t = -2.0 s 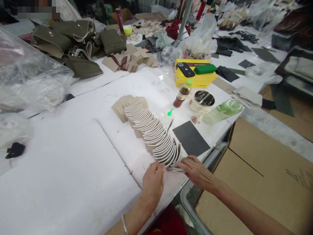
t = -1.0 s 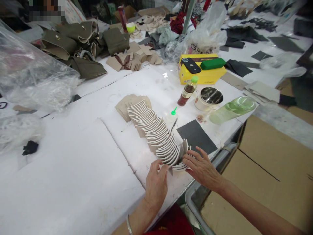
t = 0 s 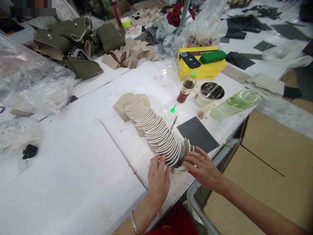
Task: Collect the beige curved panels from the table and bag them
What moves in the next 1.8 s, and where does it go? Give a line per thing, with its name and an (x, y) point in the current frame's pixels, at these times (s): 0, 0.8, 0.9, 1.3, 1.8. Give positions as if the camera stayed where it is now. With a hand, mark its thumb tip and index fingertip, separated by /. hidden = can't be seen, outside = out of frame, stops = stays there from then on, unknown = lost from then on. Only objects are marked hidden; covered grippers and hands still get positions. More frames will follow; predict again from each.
left hand: (166, 167)/(166, 156) (174, 174)/(177, 167) (174, 174)/(177, 167) (160, 165)/(162, 160) (157, 171)/(160, 167)
right hand: (188, 166)/(183, 165) (186, 168)/(177, 164) (186, 168)/(175, 162) (187, 166)/(176, 165) (183, 169)/(176, 171)

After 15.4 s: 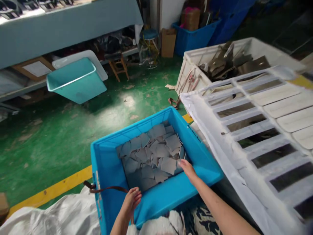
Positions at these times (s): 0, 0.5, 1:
left hand: (138, 189)/(138, 189) (139, 166)/(139, 167) (138, 160)/(142, 158)
right hand: (179, 162)/(180, 162) (176, 143)/(179, 141) unknown

